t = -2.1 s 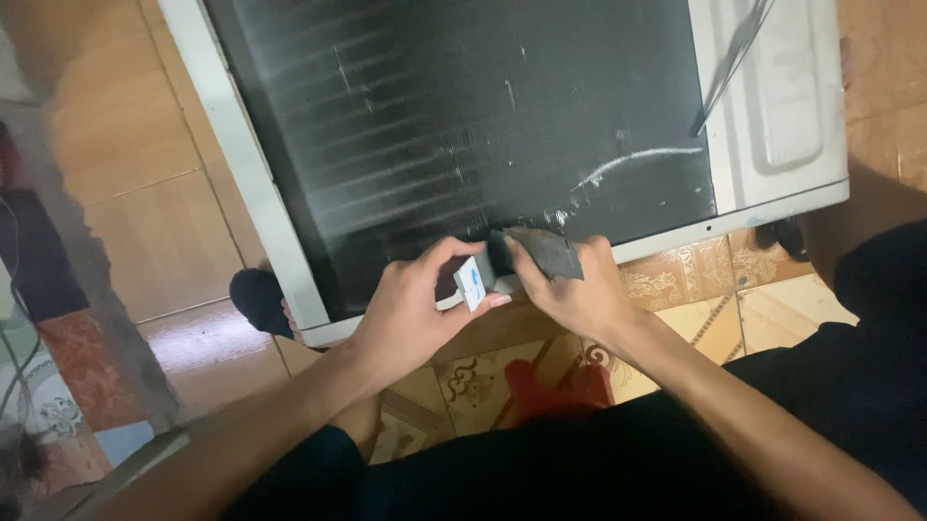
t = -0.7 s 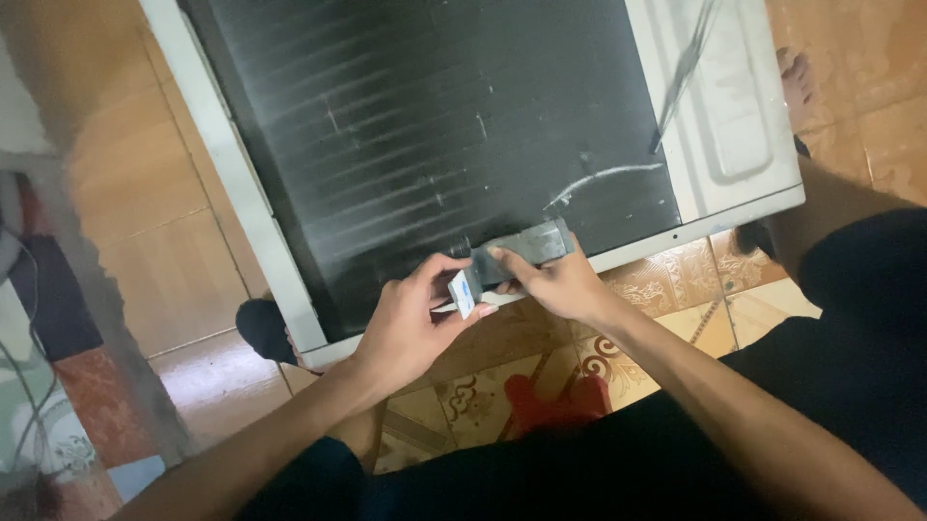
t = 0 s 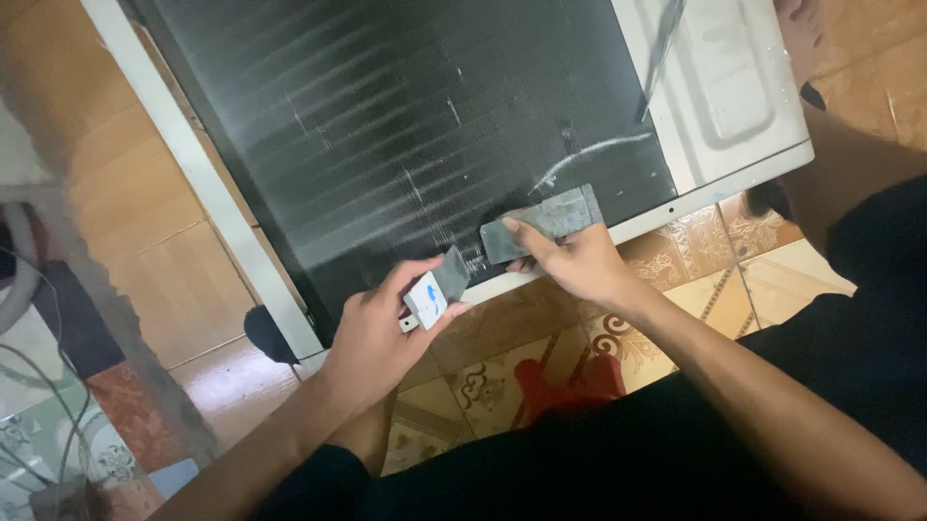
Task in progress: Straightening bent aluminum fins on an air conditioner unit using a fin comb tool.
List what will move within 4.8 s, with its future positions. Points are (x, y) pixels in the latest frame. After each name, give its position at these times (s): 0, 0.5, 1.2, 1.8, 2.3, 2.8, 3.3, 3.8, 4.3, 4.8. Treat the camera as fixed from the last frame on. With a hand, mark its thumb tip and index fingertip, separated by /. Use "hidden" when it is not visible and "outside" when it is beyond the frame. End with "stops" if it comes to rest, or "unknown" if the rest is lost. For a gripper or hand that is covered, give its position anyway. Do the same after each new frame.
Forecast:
long gray metal strip: (540, 224) (524, 233) (503, 240) (484, 224) (494, 232) (485, 235) (488, 245) (501, 244) (496, 249) (503, 247)
right hand: (514, 220)/(508, 246) (492, 231)/(499, 252) (481, 231)/(468, 238) (462, 226)/(500, 258) (468, 229)/(509, 268) (462, 230)/(502, 268) (474, 255)/(464, 252) (480, 245)/(507, 275) (475, 249)/(490, 274) (481, 247)/(473, 266)

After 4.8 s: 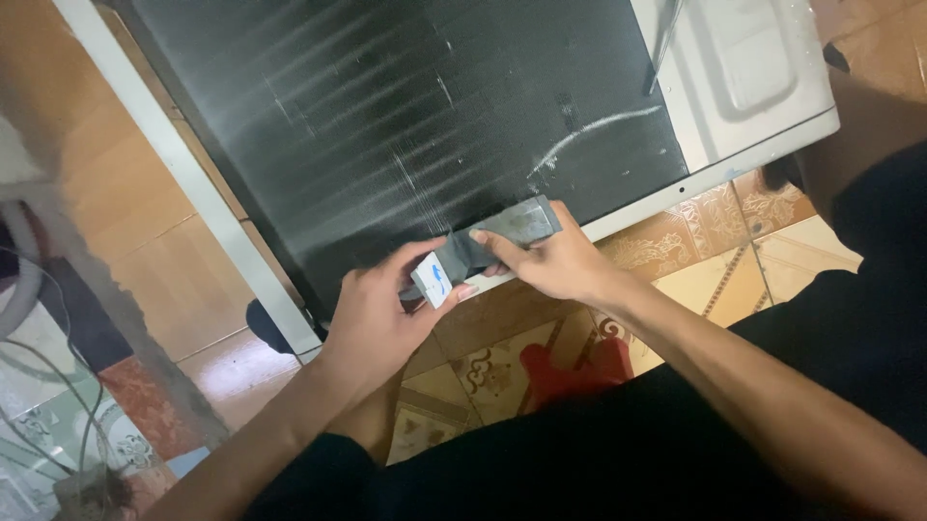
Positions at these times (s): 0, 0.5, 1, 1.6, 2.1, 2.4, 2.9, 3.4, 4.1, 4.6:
long gray metal strip: (507, 232) (527, 215) (526, 212) (526, 211) (515, 224) (516, 223) (515, 223) (507, 226) (503, 225) (485, 215)
left hand: (463, 291)/(442, 243) (473, 302)/(445, 244) (446, 298)/(433, 237) (448, 300)/(438, 240) (441, 296)/(433, 243) (442, 301)/(436, 244) (443, 300)/(436, 242) stops
right hand: (483, 233)/(476, 252) (499, 210)/(504, 244) (498, 209)/(503, 246) (491, 205)/(500, 245) (485, 216)/(512, 270) (489, 214)/(519, 262) (490, 217)/(492, 250) (477, 215)/(481, 251) (473, 217)/(484, 250) (459, 209)/(501, 251)

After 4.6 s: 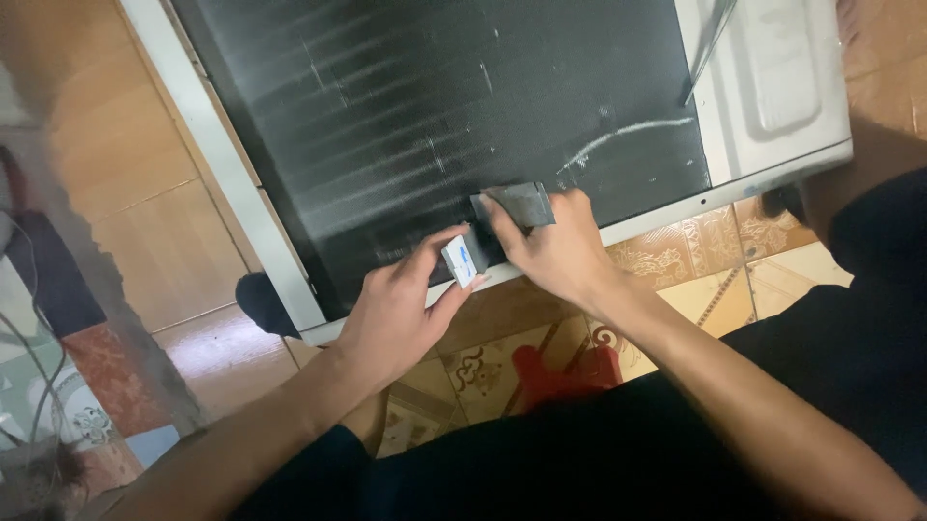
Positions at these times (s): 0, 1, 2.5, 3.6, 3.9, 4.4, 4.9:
long gray metal strip: (514, 205) (509, 216) (531, 226) (533, 237) (532, 239) (532, 239) (532, 232)
right hand: (489, 197)/(526, 243) (496, 222)/(491, 222) (506, 217)/(530, 259) (507, 218)/(503, 247) (507, 224)/(496, 241) (507, 221)/(499, 240) (500, 217)/(521, 261)

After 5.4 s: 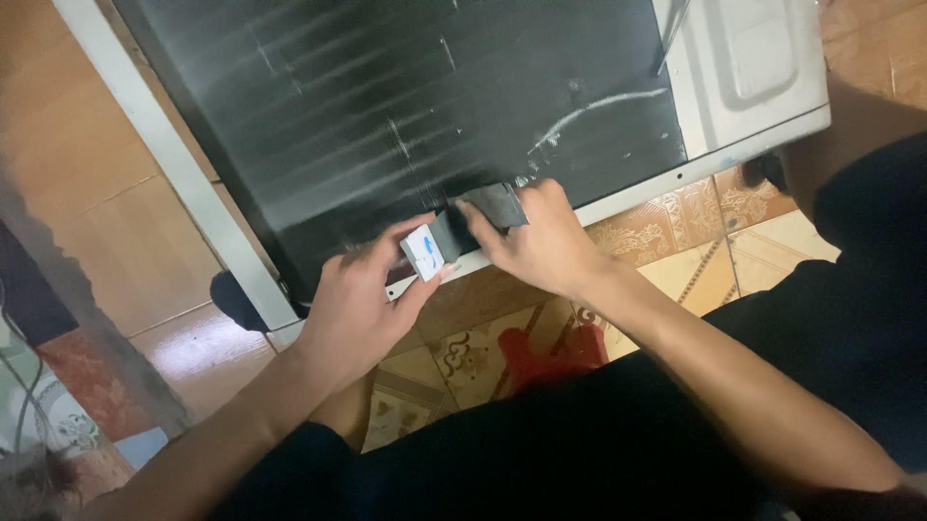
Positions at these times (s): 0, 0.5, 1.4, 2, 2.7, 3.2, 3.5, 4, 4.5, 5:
long gray metal strip: (488, 207) (490, 214) (528, 199) (509, 210) (503, 218) (551, 183) (549, 182) (544, 185) (534, 192) (514, 189)
right hand: (462, 200)/(507, 238) (462, 208)/(496, 247) (499, 190)/(514, 231) (477, 203)/(516, 244) (473, 217)/(479, 252) (521, 175)/(516, 210) (519, 174)/(516, 211) (514, 180)/(515, 221) (504, 181)/(514, 231) (489, 177)/(478, 204)

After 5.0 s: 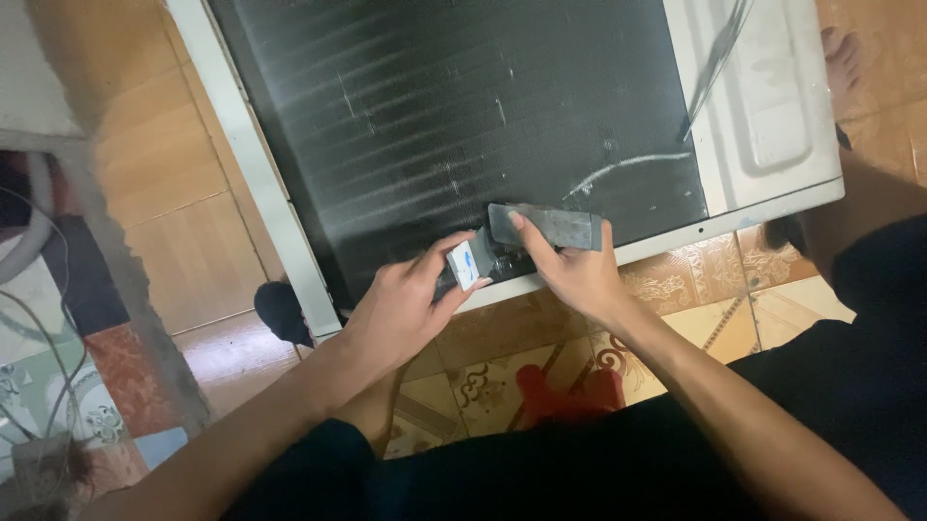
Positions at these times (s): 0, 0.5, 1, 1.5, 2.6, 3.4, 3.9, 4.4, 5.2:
gray metal plate with white and blue label: (472, 259) (474, 261) (473, 260) (474, 260) (470, 258) (473, 262) (477, 277) stops
long gray metal strip: (545, 227) (538, 225) (536, 223) (526, 223) (519, 224) (545, 224) (539, 234) (538, 235) (533, 245)
left hand: (471, 286)/(469, 235) (471, 286)/(470, 235) (472, 286)/(470, 235) (474, 287)/(473, 235) (475, 284)/(467, 235) (476, 288)/(474, 238) (470, 295)/(480, 247) (475, 292)/(483, 242) (482, 299)/(487, 243)
right hand: (524, 214)/(511, 237) (513, 213)/(505, 233) (508, 209)/(521, 257) (502, 209)/(520, 257) (497, 217)/(533, 258) (525, 219)/(541, 260) (517, 226)/(545, 274) (510, 227)/(541, 269) (509, 245)/(534, 277)

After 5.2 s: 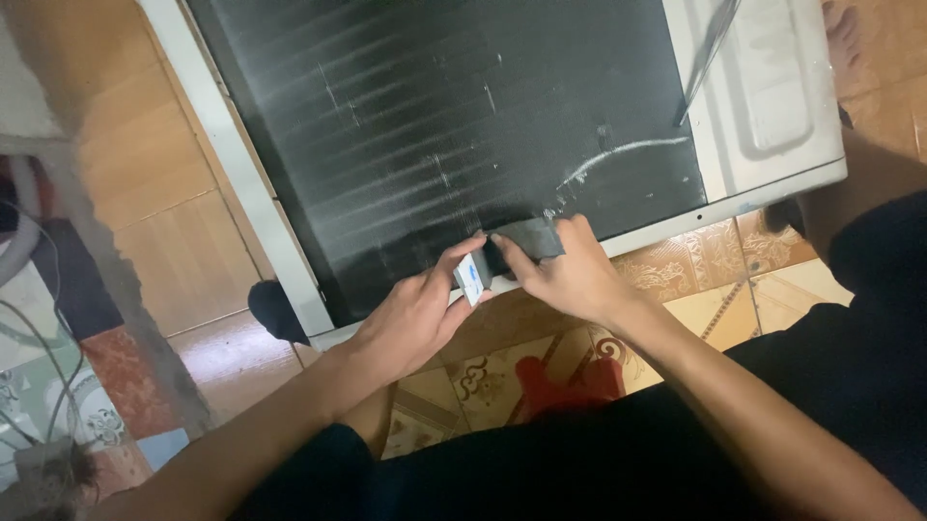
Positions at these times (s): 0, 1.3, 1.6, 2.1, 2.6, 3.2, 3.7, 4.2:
gray metal plate with white and blue label: (474, 275) (469, 280) (470, 278) (467, 276) (440, 254) (444, 246) stops
long gray metal strip: (524, 240) (529, 245) (528, 244) (583, 187) (568, 201) (565, 202) (562, 203) (548, 207)
left hand: (475, 297)/(478, 239) (471, 301)/(471, 247) (472, 301)/(470, 250) (470, 301)/(469, 250) (456, 272)/(449, 221) (455, 266)/(448, 215) stops
right hand: (499, 241)/(527, 273) (506, 240)/(536, 275) (500, 238)/(524, 275) (551, 176)/(545, 205) (537, 190)/(533, 217) (533, 190)/(528, 217) (533, 192)/(526, 217) (518, 211)/(519, 221)

